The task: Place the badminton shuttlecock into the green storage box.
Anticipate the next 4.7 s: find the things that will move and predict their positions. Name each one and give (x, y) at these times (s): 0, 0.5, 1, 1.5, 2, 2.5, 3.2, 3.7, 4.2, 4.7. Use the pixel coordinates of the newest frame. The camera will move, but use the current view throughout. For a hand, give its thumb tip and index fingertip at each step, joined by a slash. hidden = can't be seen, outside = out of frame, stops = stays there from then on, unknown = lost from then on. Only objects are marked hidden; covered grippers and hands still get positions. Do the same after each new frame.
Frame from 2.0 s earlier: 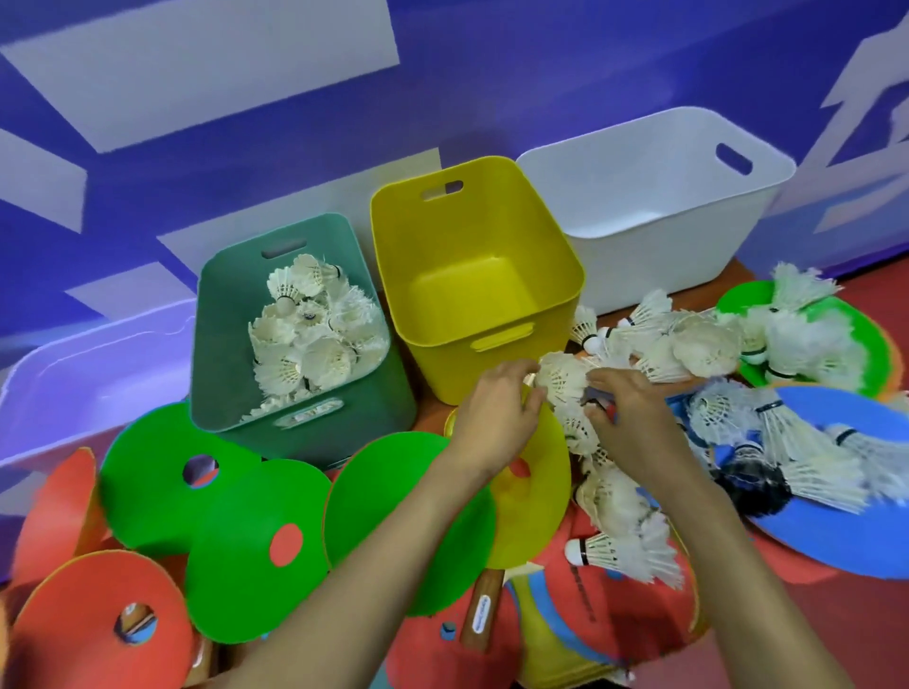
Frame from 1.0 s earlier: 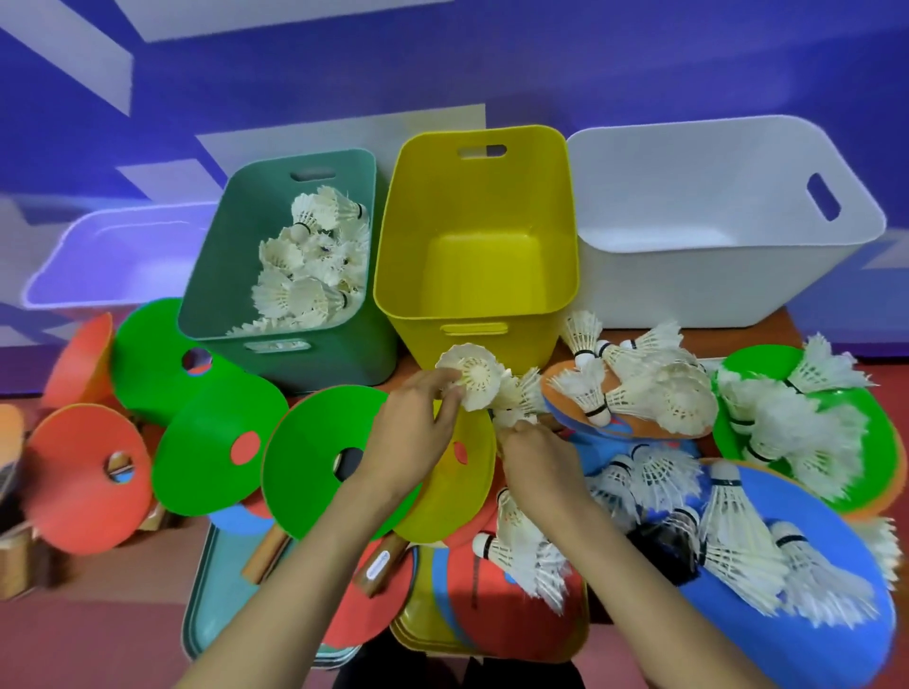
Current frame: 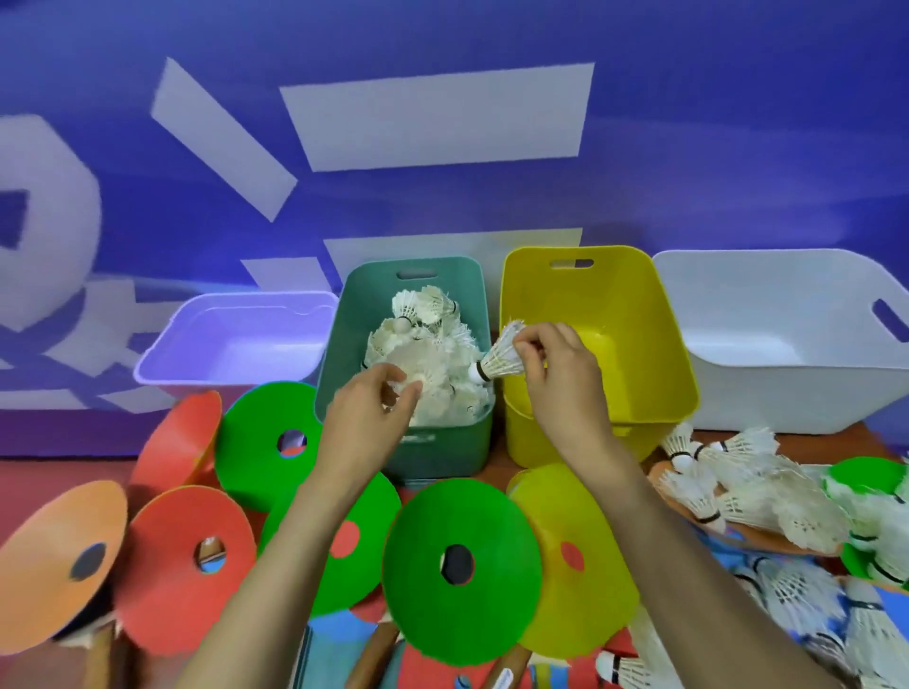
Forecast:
white feather shuttlecock: (416, 369) (399, 361) hidden hidden hidden hidden hidden hidden hidden hidden
white feather shuttlecock: (500, 354) (450, 300) (440, 323) hidden hidden hidden hidden hidden hidden hidden
white feather shuttlecock: (671, 579) (671, 579) (671, 579) (671, 579) (671, 579) (674, 573) (644, 502) (423, 382) (380, 364) (391, 376)
white feather shuttlecock: (693, 496) (693, 496) (693, 496) (693, 496) (695, 487) (669, 477) (663, 428) (490, 344) (448, 332) (446, 355)
left hand: (416, 381)/(403, 380) (402, 368)/(387, 337) (401, 389)/(406, 356) (517, 418)/(514, 369) (695, 553)/(678, 508) (647, 578)/(643, 563) (611, 475)/(598, 479) (394, 366)/(394, 370) (350, 351)/(358, 346) (360, 365)/(371, 369)
right hand: (523, 342)/(516, 343) (464, 280)/(463, 283) (438, 342)/(440, 327) (552, 415)/(548, 386) (733, 510)/(718, 473) (695, 489)/(675, 453) (717, 448)/(708, 446) (508, 357)/(504, 357) (460, 335)/(454, 332) (472, 361)/(457, 366)

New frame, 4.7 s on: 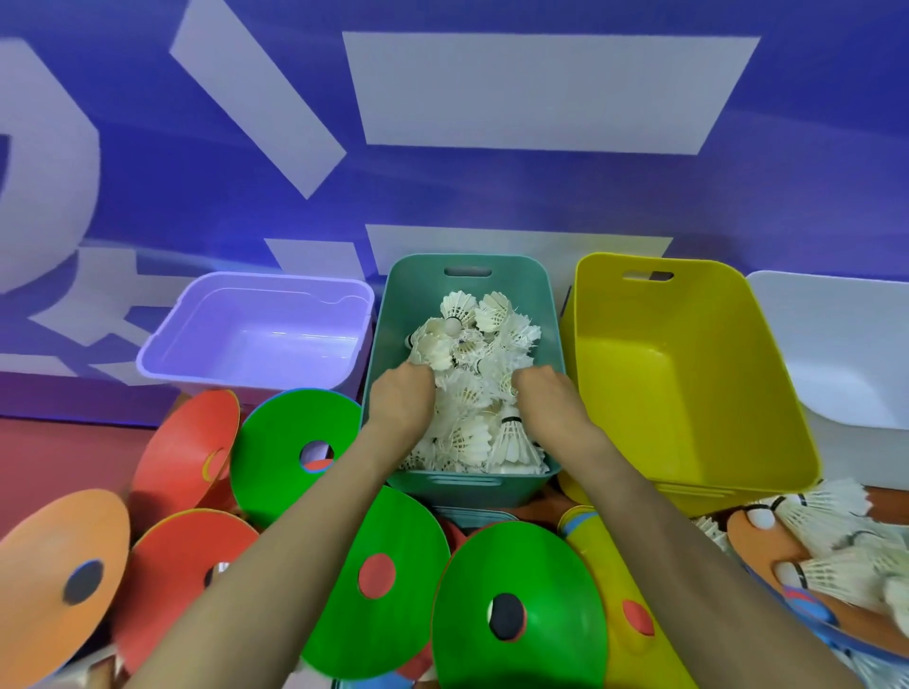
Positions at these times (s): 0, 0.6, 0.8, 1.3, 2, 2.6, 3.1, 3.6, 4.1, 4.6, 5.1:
white feather shuttlecock: hidden hidden outside outside outside (674, 604) (448, 377) (437, 345) hidden hidden hidden
white feather shuttlecock: outside outside outside outside (770, 675) (679, 533) (522, 343) (481, 328) hidden hidden hidden
left hand: (408, 383)/(417, 386) (561, 452)/(544, 413) (713, 542)/(697, 498) outside/(747, 675) outside/(783, 684) (614, 568)/(622, 550) (418, 384)/(420, 336) (413, 348)/(425, 348) (446, 358)/(448, 340) (564, 426)/(564, 391) (861, 633)/(851, 589)
right hand: (544, 392)/(522, 395) (637, 462)/(632, 423) (776, 538)/(767, 495) outside/(842, 638) outside (772, 530)/(761, 525) (566, 325)/(564, 330) (493, 326)/(490, 297) (479, 353)/(479, 343) (628, 431)/(620, 383) outside

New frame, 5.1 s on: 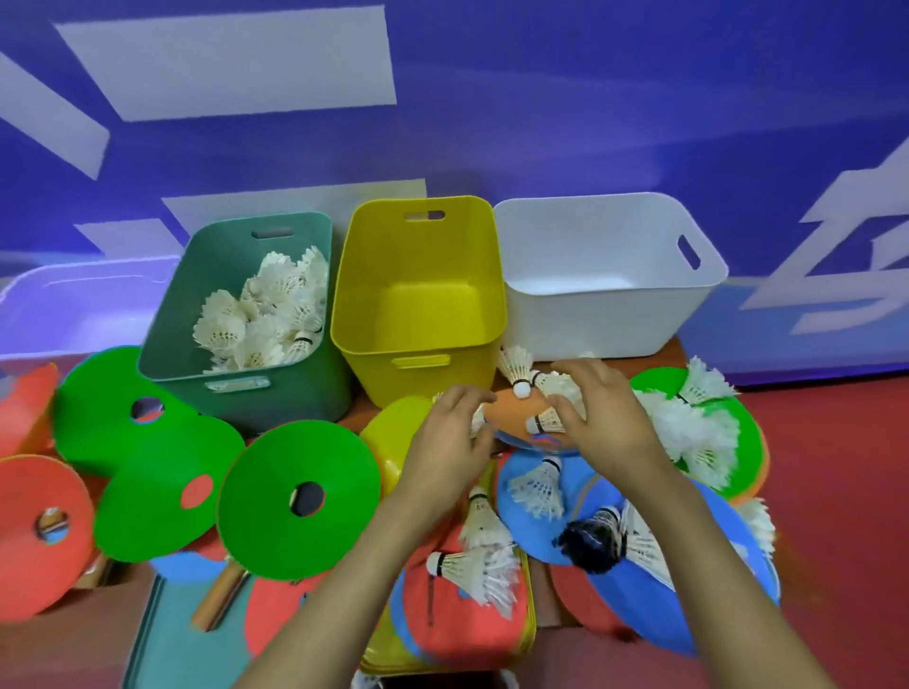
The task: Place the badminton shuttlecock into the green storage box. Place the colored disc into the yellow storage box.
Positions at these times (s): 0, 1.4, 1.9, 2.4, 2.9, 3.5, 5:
white feather shuttlecock: hidden (513, 379) (254, 317) (223, 259) (255, 267) (226, 271) (230, 280)
white feather shuttlecock: (561, 391) (557, 356) (344, 304) (268, 249) (284, 249) stops
yellow disc cone: (398, 433) (398, 433) (398, 433) (398, 433) (398, 433) (398, 433) (425, 432)
left hand: (493, 418)/(496, 394) (510, 400)/(500, 393) (251, 329)/(241, 331) (208, 260)/(199, 262) (230, 268)/(236, 244) (238, 282)/(252, 269) (388, 483)/(380, 460)
right hand: (555, 394)/(552, 367) (585, 331)/(573, 327) (364, 279)/(359, 280) (278, 223)/(276, 223) (286, 242)/(286, 224) (276, 266)/(286, 247) (474, 420)/(481, 414)

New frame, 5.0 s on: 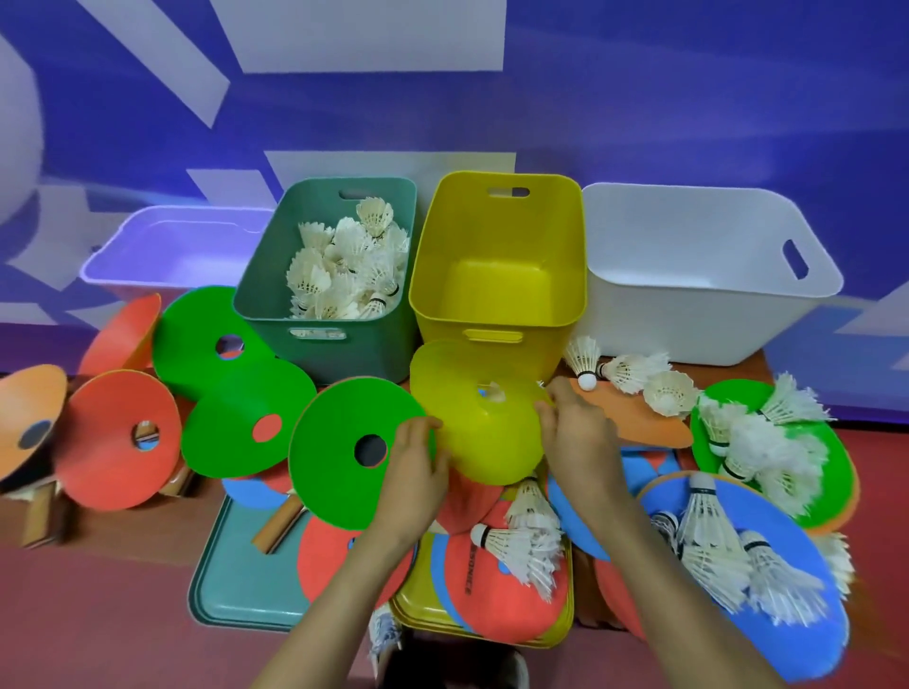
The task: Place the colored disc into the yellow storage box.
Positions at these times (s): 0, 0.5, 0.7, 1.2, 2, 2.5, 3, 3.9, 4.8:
yellow disc cone: (486, 405) (489, 298) (508, 255) (516, 216) (487, 280) stops
yellow disc cone: hidden (479, 372) (431, 283) (493, 284) hidden hidden hidden hidden hidden
green disc cone: (362, 450) (362, 450) (362, 450) (362, 450) (362, 450) (362, 450) (376, 452) (445, 283) (509, 277)
red disc cone: hidden hidden hidden hidden hidden hidden hidden (396, 370) (501, 337)
left hand: (447, 447)/(441, 424) (413, 336)/(415, 333) (392, 282)/(385, 288) (434, 267)/(443, 265) (461, 278)/(464, 261) (354, 410)/(355, 385) (300, 468)/(297, 443) (320, 345)/(321, 345) (464, 296)/(459, 292)
right hand: (542, 399)/(549, 395) (573, 307)/(565, 319) (591, 255)/(582, 263) (560, 202)/(560, 173) (507, 262)/(517, 237) (428, 363)/(423, 349) (443, 437)/(433, 417) (515, 284)/(516, 270) (525, 257)/(530, 260)

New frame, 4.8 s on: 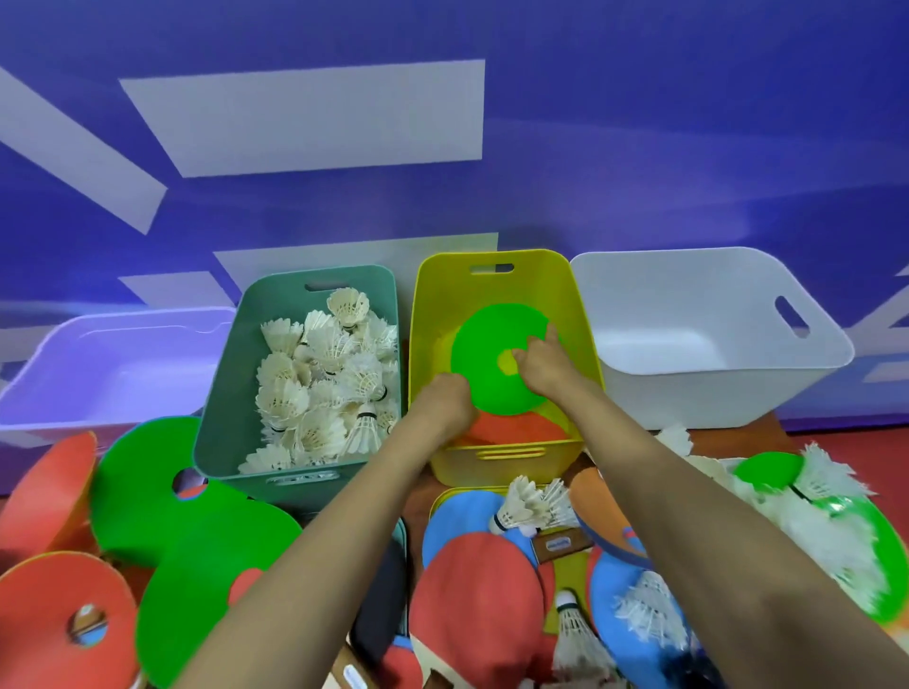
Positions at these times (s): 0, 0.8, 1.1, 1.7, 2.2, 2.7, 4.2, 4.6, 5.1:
red disc cone: (504, 426) (550, 415) (550, 415) (550, 415) hidden hidden hidden hidden hidden
green disc cone: (216, 580) (216, 580) (216, 580) (236, 592) (276, 570) (399, 473) (499, 354) (505, 370) (505, 370)
red disc cone: hidden hidden hidden hidden (278, 558) (384, 588) (489, 418) (466, 442) (466, 442)
left hand: (469, 404)/(460, 396) (366, 447)/(376, 419) (238, 558)/(233, 526) (156, 668)/(157, 595) (199, 627)/(194, 614) (313, 536)/(295, 572) (454, 394)/(454, 374) (425, 398)/(425, 364) (218, 559)/(215, 524)
right hand: (526, 346)/(529, 344) (438, 435)/(428, 398) (311, 539)/(303, 509) (300, 565)/(314, 547) (354, 553)/(354, 557) (495, 463)/(492, 440) (527, 354)/(534, 307) (458, 385)/(461, 346) (246, 546)/(236, 512)

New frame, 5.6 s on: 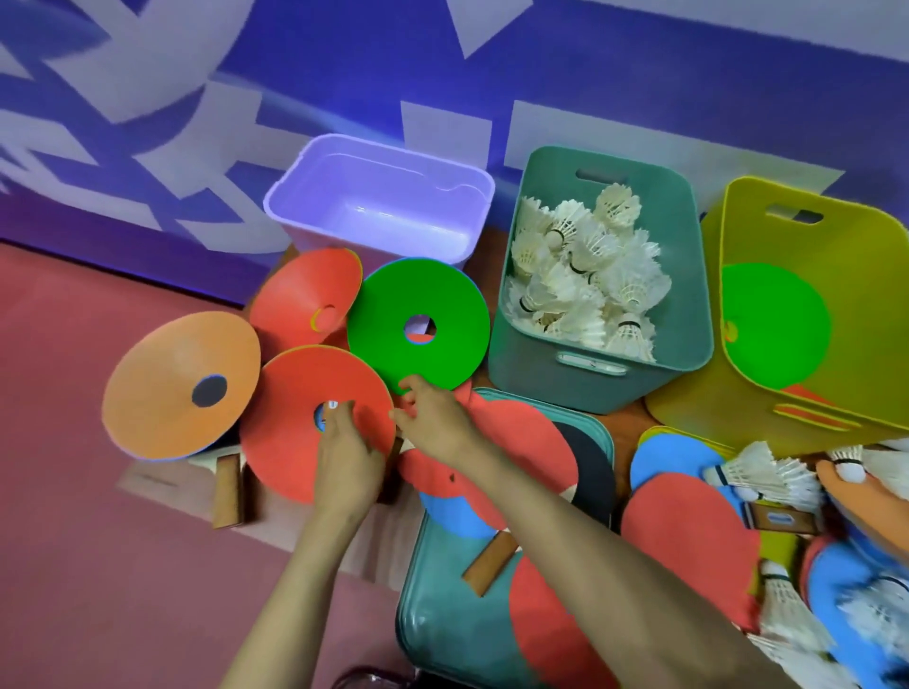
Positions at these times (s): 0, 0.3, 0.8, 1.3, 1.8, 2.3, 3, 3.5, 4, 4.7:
white feather shuttlecock: (744, 466) (744, 466) (744, 466) (744, 466) (744, 466) (744, 466) (744, 466) (744, 466) (735, 469) (730, 493)
white feather shuttlecock: (788, 608) (788, 608) (788, 608) (788, 608) (788, 608) (788, 608) (788, 608) (788, 608) (780, 606) (777, 545)
red disc cone: (315, 422) (335, 426) (486, 446) (638, 425) (863, 281) (829, 265) (800, 329) (814, 345) stops
yellow disc cone: hidden hidden (499, 434) (655, 415) (893, 411) (858, 351) (899, 380) stops
left hand: (366, 446)/(357, 414) (341, 447)/(346, 407) (424, 413)/(424, 409) (562, 383)/(567, 386) (720, 326)/(713, 282) (755, 326)/(745, 297) (808, 353)/(810, 330) (791, 517)/(817, 479) (737, 504)/(738, 499) (758, 535)/(746, 535)
right hand: (391, 411)/(403, 388) (399, 402)/(400, 389) (553, 409)/(548, 398) (751, 420)/(741, 395) outside outside (857, 335)/(862, 308) outside (817, 615)/(800, 574) (860, 565)/(835, 528)

